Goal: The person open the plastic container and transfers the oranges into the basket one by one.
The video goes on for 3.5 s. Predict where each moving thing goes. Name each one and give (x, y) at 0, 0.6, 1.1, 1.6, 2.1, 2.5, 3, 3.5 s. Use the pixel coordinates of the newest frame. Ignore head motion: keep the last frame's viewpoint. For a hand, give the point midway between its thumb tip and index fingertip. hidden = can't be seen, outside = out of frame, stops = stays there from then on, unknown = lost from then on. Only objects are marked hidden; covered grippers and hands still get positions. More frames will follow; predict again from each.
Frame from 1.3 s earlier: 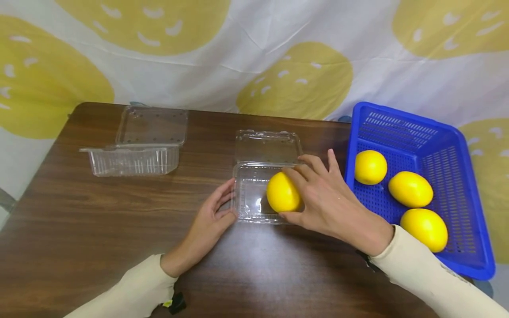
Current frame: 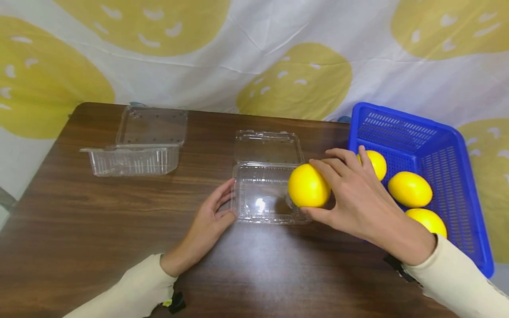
round yellow orange: (309, 185) (330, 182) (345, 180) (361, 181) (374, 187) (376, 191) (377, 193) (377, 198)
right hand: (307, 184) (326, 180) (342, 180) (356, 181) (369, 186) (371, 190) (373, 191) (372, 196)

